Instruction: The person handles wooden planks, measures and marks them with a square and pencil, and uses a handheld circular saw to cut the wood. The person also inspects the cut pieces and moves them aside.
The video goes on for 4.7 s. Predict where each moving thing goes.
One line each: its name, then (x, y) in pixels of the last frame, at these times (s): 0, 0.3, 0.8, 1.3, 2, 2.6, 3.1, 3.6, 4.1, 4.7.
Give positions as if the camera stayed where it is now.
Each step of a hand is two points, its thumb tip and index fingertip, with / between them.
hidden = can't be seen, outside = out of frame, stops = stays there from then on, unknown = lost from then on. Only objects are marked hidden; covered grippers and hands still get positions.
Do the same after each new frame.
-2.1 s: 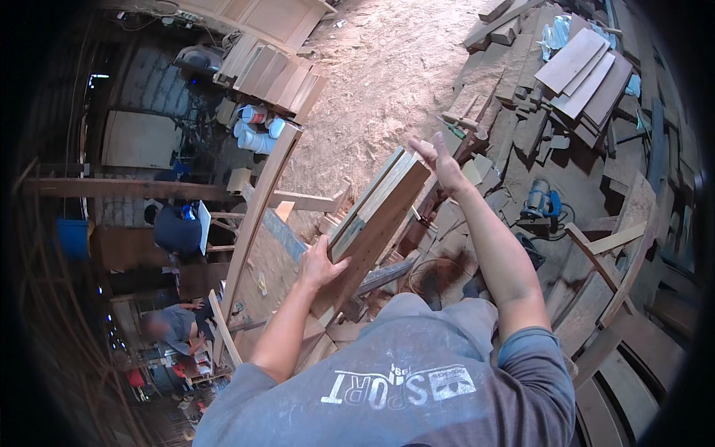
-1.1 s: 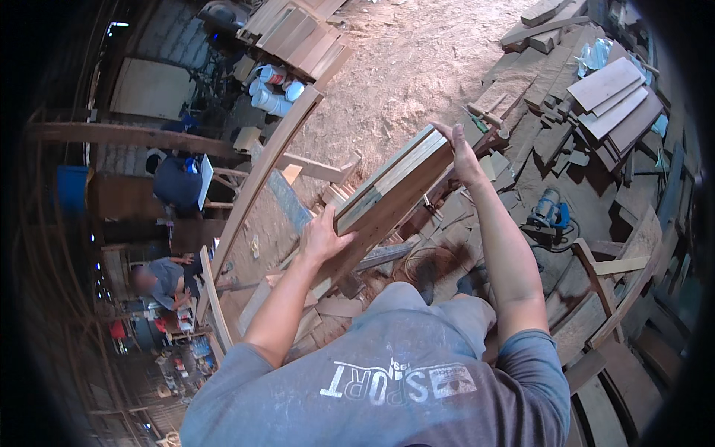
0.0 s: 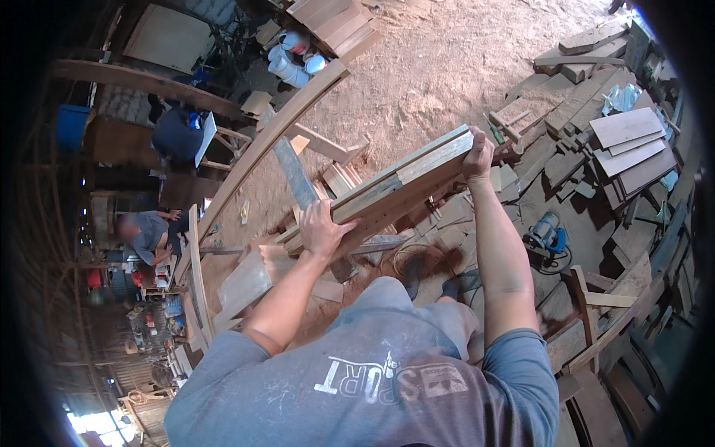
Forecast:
stack of wooden planks: (385, 192) (384, 188) (397, 188) (393, 196) (408, 202) (406, 194) (408, 189) (407, 189) (409, 187) (400, 190)
left hand: (358, 221)/(330, 205) (361, 215)/(332, 195) (367, 197)/(362, 184) (367, 203)/(363, 192) (449, 194)/(462, 140) (455, 170)/(437, 116) (441, 148)/(428, 142) (428, 152)/(420, 145) (422, 156)/(415, 149) (384, 177)/(377, 169)
right hand: (481, 131)/(463, 127) (482, 122)/(471, 127) (473, 110)/(487, 133) (467, 117)/(484, 139) (571, 277)/(570, 276) (444, 212)/(454, 199) (427, 205)/(450, 193) (422, 207)/(449, 192) (420, 211)/(447, 193) (395, 234)/(414, 212)

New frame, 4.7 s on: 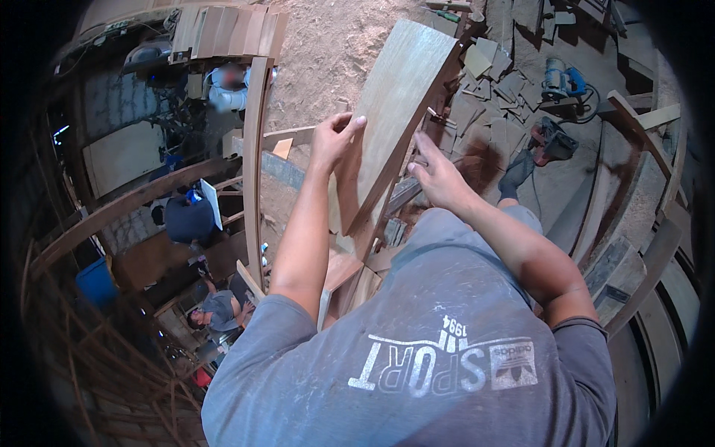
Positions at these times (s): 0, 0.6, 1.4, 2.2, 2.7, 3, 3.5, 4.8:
left hand: (364, 119)/(354, 117) (345, 169)/(340, 167) (343, 167)/(340, 163) (342, 168)/(339, 165) (341, 169)/(337, 164) (344, 166)/(338, 161) (377, 104)/(368, 100) (378, 102)/(367, 93)
right hand: (412, 166)/(417, 133) (380, 214)/(386, 188) (372, 219)/(383, 189) (368, 221)/(383, 191) (363, 224)/(384, 191) (368, 216)/(385, 185) (393, 161)/(414, 135) (394, 163)/(414, 133)

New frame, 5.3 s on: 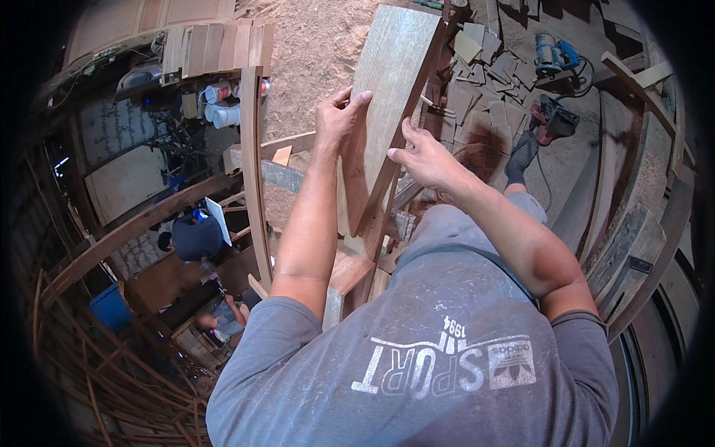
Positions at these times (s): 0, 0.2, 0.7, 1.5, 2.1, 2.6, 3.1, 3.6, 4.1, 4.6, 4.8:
stack of wooden planks: (387, 111) (388, 111) (386, 109) (380, 114) (377, 128) (383, 112) (388, 108) stops
left hand: (370, 95)/(358, 89) (370, 94)/(358, 88) (366, 97)/(354, 93) (346, 161)/(337, 152) (341, 183)/(334, 174) (361, 111)/(341, 97) (374, 68)/(364, 60) stops
right hand: (393, 152)/(410, 120) (392, 151)/(411, 119) (384, 167)/(406, 132) (380, 223)/(386, 189) (366, 247)/(377, 203) (410, 149)/(418, 123) (397, 116)/(424, 78) (396, 121)/(424, 78) (404, 115)/(432, 81) stops

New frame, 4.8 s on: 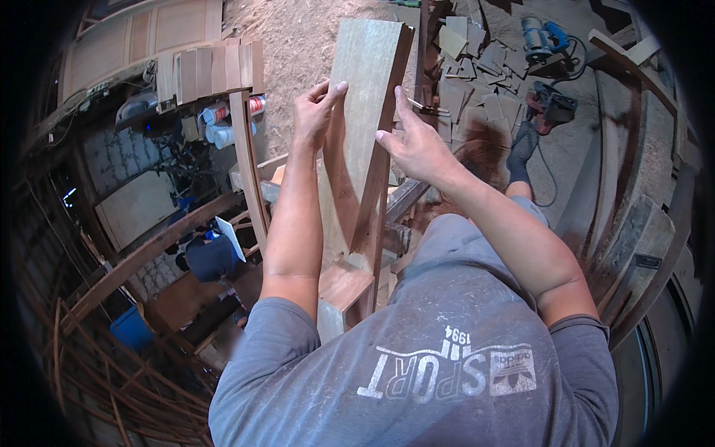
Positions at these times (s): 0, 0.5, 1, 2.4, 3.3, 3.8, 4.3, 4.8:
stack of wooden planks: (363, 123) (362, 124) (362, 125) (352, 152) stops
large braced wooden square: (641, 51) (641, 51) (641, 51) (376, 81) (363, 82) (360, 98) (340, 128) (339, 120)
left hand: (345, 85)/(338, 81) (345, 86)/(336, 82) (343, 88)/(334, 84) (332, 116)/(317, 106) (359, 117)/(334, 106) (347, 123)/(328, 112) (328, 152)/(310, 136) (330, 147)/(311, 131)
right hand: (381, 132)/(404, 88) (376, 136)/(403, 93) (377, 137)/(407, 91) (466, 93)/(448, 47) (447, 75)/(447, 47) (564, 136)/(563, 142) (519, 116)/(523, 115) (539, 107)/(542, 99)

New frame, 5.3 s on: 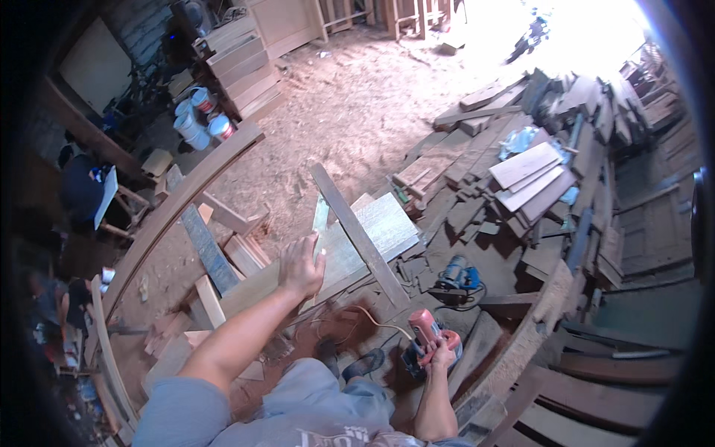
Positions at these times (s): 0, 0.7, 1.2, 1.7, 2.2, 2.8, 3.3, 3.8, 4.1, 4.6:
red handheld circular saw: (431, 341) (442, 318) (429, 281) (421, 273) (415, 263) (407, 254) (404, 245) (398, 237) (396, 233) (387, 225)
right hand: (443, 334)/(442, 336) (462, 329)/(461, 312) (439, 286)/(443, 281) (428, 276)/(428, 264) (421, 267)/(421, 257) (412, 253)/(409, 246) (407, 244)/(405, 237) (400, 231)/(397, 228) (396, 225)/(395, 222) (386, 211)/(386, 214)

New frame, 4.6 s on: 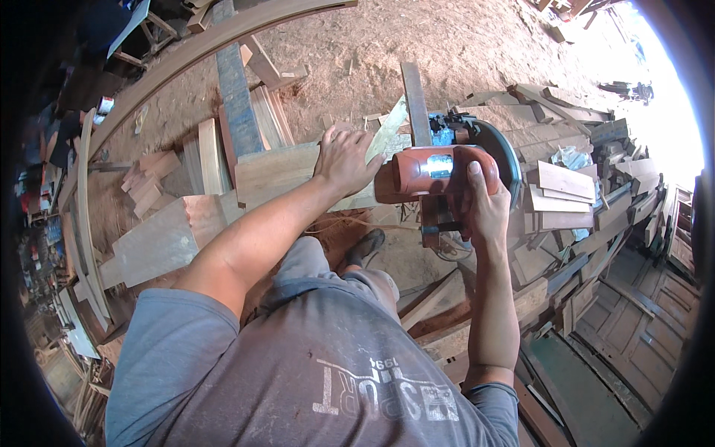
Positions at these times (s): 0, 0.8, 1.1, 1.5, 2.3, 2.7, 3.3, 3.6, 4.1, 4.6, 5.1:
stack of wooden planks: (349, 170) (349, 170) (349, 170) (349, 170) (349, 170) (349, 170) (349, 170) (349, 170) (349, 170) (361, 157) (356, 152)
large braced wooden square: (402, 129) (398, 123) (407, 106) (404, 119) (391, 148) (362, 149) (400, 151) (448, 171) (518, 300) (518, 309) (518, 309)
red handheld circular saw: (456, 168) (451, 147) (447, 129) (456, 146) (407, 264) (412, 272) (414, 254) (414, 254) (414, 254) (414, 254) hidden
left hand: (382, 156)/(369, 136) (376, 157)/(371, 134) (379, 157)/(370, 135) (381, 151)/(368, 131) (358, 151)/(349, 137) (340, 157)/(328, 135) (355, 156)/(347, 134) (369, 148)/(354, 120) (371, 147)/(357, 114) (373, 192)/(363, 151) (390, 194)/(394, 167)
right hand: (473, 162)/(464, 160) (472, 135)/(462, 136) (469, 113)/(456, 120) (480, 134)/(469, 138) (415, 254)/(417, 256) (401, 257)/(406, 257) (421, 220)/(396, 220) (467, 224)/(452, 227) (507, 335)/(494, 329) (504, 300)/(506, 304) (453, 161)/(448, 170)

